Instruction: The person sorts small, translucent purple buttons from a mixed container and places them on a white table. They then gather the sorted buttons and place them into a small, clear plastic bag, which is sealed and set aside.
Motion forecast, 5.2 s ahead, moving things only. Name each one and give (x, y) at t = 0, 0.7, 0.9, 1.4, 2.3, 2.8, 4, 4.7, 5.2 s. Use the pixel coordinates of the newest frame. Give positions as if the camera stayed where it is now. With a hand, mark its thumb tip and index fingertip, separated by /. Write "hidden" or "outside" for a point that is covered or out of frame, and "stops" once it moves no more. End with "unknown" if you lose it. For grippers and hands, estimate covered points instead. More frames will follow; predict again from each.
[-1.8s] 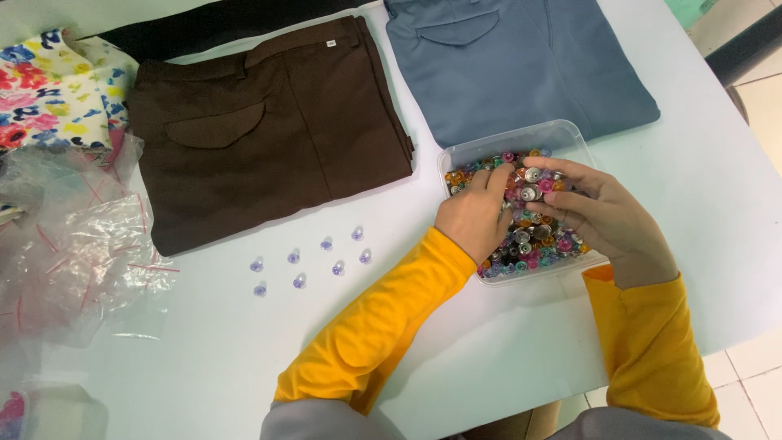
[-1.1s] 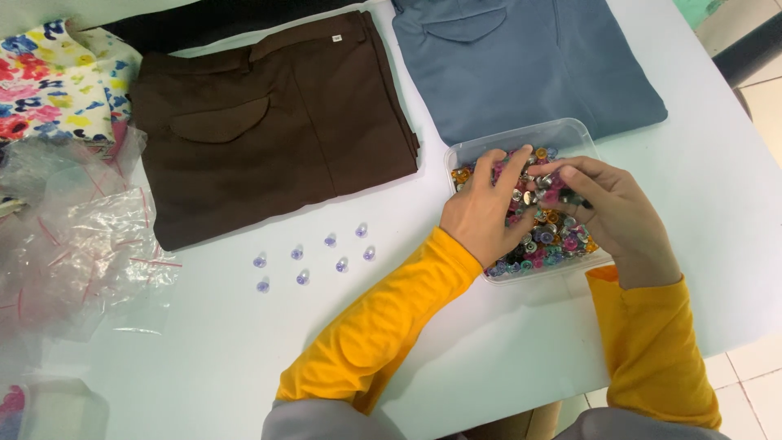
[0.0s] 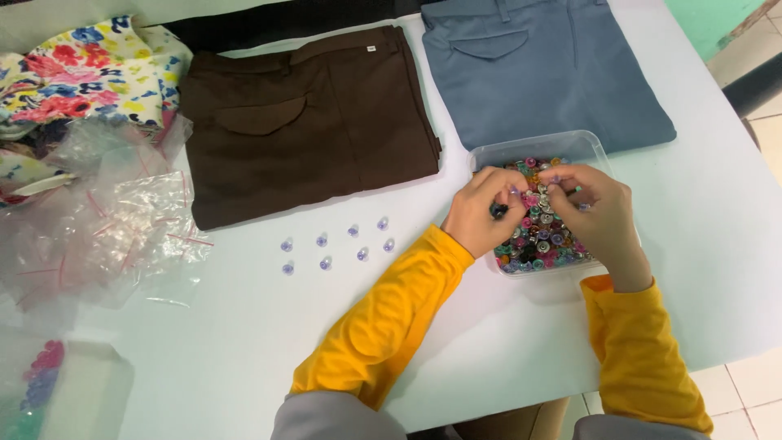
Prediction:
small clear zip bag: hidden hidden hidden hidden (156, 306) (143, 293) (269, 264) (278, 277) (253, 268)
translucent purple button: (514, 192) (251, 266) (254, 283) (245, 278) (241, 275) (241, 275) hidden hidden hidden
translucent purple button: (553, 181) (326, 244) (276, 253) (261, 253) (258, 253) (258, 253) (258, 253) (258, 253) hidden
left hand: (510, 197)/(524, 190) (254, 271)/(241, 265) (253, 287)/(250, 280) (246, 286)/(234, 268) (158, 334)/(135, 320) (156, 299)/(148, 290) (256, 282)/(245, 272) (301, 291)/(273, 252) (277, 275)/(244, 242)
right hand: (555, 188)/(543, 178) (314, 255)/(310, 245) (264, 263)/(256, 256) (247, 266)/(243, 256) (169, 338)/(150, 317) (141, 314)/(123, 284) (292, 245)/(306, 229) (281, 269)/(296, 236) (284, 277)/(282, 248)

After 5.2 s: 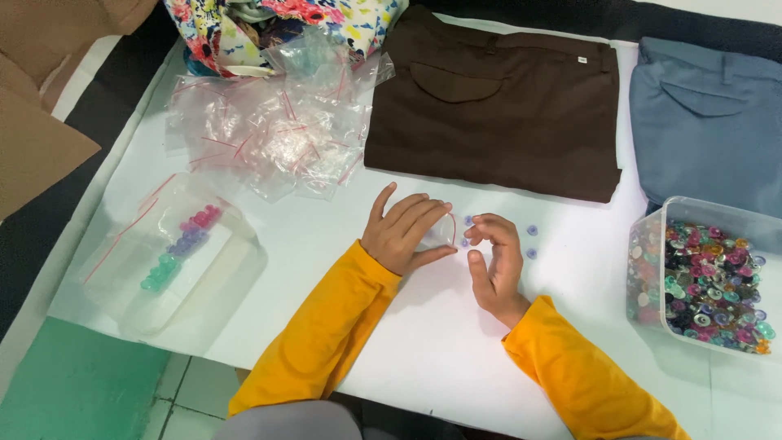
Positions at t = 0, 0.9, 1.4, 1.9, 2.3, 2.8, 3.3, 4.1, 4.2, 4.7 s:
small clear zip bag: (436, 230) (345, 171) (387, 197) (415, 232) (403, 218) (381, 215) (411, 244) (398, 224) (395, 221) (419, 230)
left hand: (458, 246)/(451, 204) (366, 181)/(336, 145) (406, 210)/(388, 170) (434, 251)/(427, 200) (395, 214)/(412, 180) (348, 187)/(403, 176) (392, 216)/(440, 226) (375, 194)/(418, 201) (369, 188)/(410, 193) (401, 194)/(440, 205)
right hand: (476, 251)/(481, 225) (403, 234)/(391, 214) (392, 264)/(388, 254) (434, 235)/(424, 221) (448, 231)/(444, 212) (428, 248)/(417, 233) (460, 211)/(453, 198) (453, 240)/(450, 210) (453, 244)/(447, 219) (479, 225)/(471, 215)

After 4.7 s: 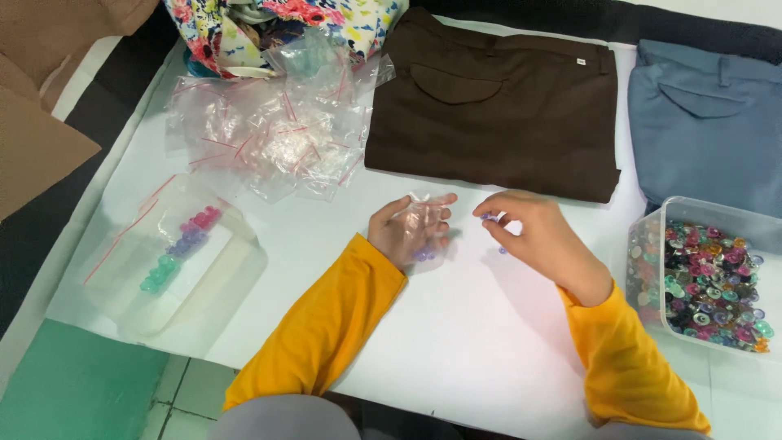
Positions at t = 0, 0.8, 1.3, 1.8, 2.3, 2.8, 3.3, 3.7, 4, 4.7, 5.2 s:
small clear zip bag: (424, 231) (478, 248) (461, 234) (452, 231) (465, 254) (451, 231) (439, 207) (475, 255) (473, 255) (483, 201) (482, 193)
translucent purple button: (504, 226) (504, 226) (504, 226) (495, 228) (485, 232) hidden hidden hidden hidden hidden hidden
translucent purple button: (503, 251) (503, 251) (503, 251) (496, 248) (487, 244) hidden hidden hidden hidden hidden hidden
translucent purple button: (535, 230) (535, 230) (535, 230) (535, 230) (535, 230) (535, 230) (525, 225) (514, 219) (498, 238) hidden hidden
left hand: (407, 195)/(446, 206) (458, 228)/(508, 239) (439, 207)/(491, 215) (428, 203)/(482, 208) (456, 238)/(499, 240) (432, 200)/(489, 205) (416, 180)/(461, 172) (465, 236)/(508, 238) (462, 234)/(506, 236) (473, 209)/(479, 207) (470, 213)/(469, 202)
right hand: (486, 226)/(478, 216) (518, 227)/(499, 212) (508, 238)/(497, 212) (496, 237)/(493, 231) (492, 240)/(478, 227) (530, 244)/(527, 215) (521, 251)/(519, 248) (511, 231)/(512, 210) (500, 242)/(488, 227) (506, 210)/(511, 182) (484, 211)/(482, 208)

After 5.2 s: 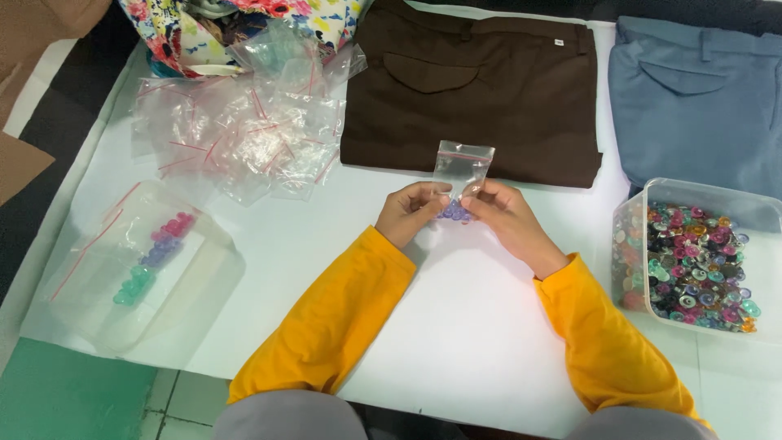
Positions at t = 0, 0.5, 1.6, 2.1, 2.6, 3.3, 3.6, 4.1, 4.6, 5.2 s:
small clear zip bag: (461, 181) (460, 188) (459, 193) (461, 191) (462, 196) (466, 209) (459, 209) (457, 183) (449, 188) (462, 182)
left hand: (449, 202)/(449, 191) (449, 216)/(447, 211) (457, 219)/(448, 214) (456, 226)/(454, 224) (451, 223)/(452, 214) (457, 228)/(455, 211) (450, 224)/(448, 210) (452, 221)/(455, 212) (450, 227)/(447, 217) (452, 209)/(452, 203)
right hand: (463, 199)/(461, 196) (460, 219)/(460, 213) (459, 224)/(459, 208) (459, 225)/(463, 209) (456, 222)/(460, 210) (461, 221)/(463, 209) (462, 220)/(462, 211) (468, 206)/(464, 208) (458, 228)/(460, 215) (475, 206)/(477, 209)

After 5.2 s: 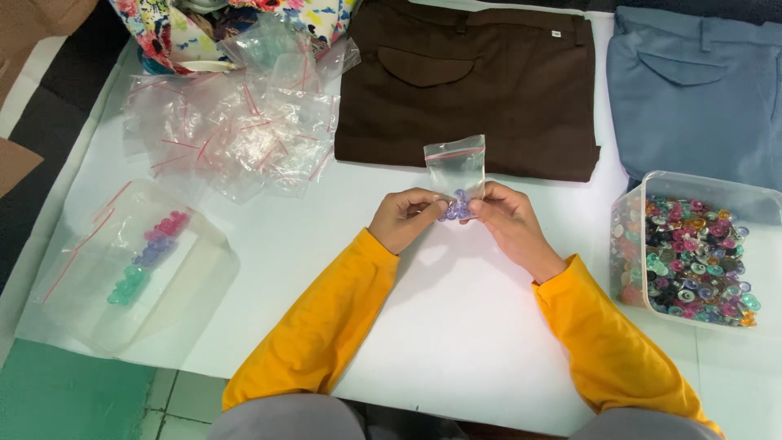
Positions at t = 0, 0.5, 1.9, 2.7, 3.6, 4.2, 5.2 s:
small clear zip bag: (456, 178) (456, 180) (472, 187) (477, 188) (481, 200) (487, 192) (466, 184)
left hand: (446, 206)/(447, 200) (456, 216)/(453, 200) (461, 230)/(454, 212) (462, 222)/(456, 207) (460, 228)/(457, 216) (464, 223)/(460, 209) (462, 223)/(457, 208)
right hand: (468, 203)/(470, 206) (467, 203)/(468, 205) (465, 215)/(464, 203) (471, 206)/(465, 191) (454, 213)/(449, 206) (462, 209)/(458, 197) (468, 212)/(468, 198)

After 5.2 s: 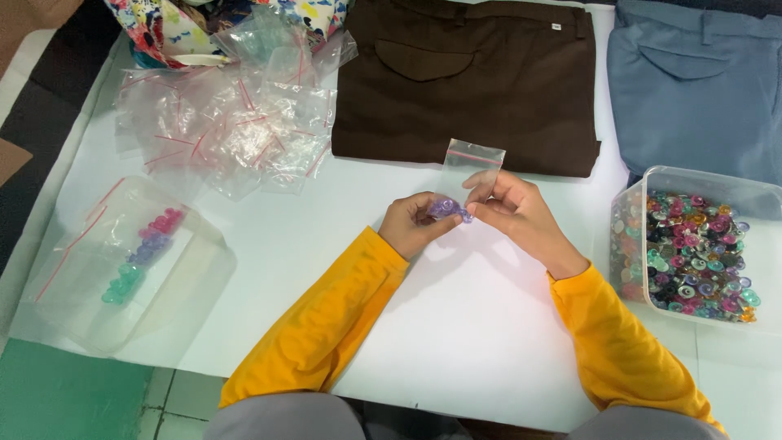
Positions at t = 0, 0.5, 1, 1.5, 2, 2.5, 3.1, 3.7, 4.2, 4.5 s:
small clear zip bag: (466, 181) (465, 179) (453, 184) (458, 187) (453, 193) (456, 195) (450, 198) (451, 224) stops
left hand: (461, 221)/(456, 205) (463, 216)/(454, 190) (450, 204)/(448, 205) (454, 208)/(452, 201) (451, 214)/(448, 213) (448, 212)/(447, 200) (443, 211)/(448, 205) (445, 210)/(447, 211) (437, 196)/(437, 202) (439, 198)/(439, 201)
right hand: (468, 210)/(468, 195) (468, 211)/(465, 197) (468, 207)/(466, 193) (467, 205)/(462, 193) (467, 199)/(460, 192) (464, 201)/(460, 190) (460, 216)/(459, 195) (462, 221)/(456, 209) (467, 197)/(464, 200) (471, 196)/(467, 200)

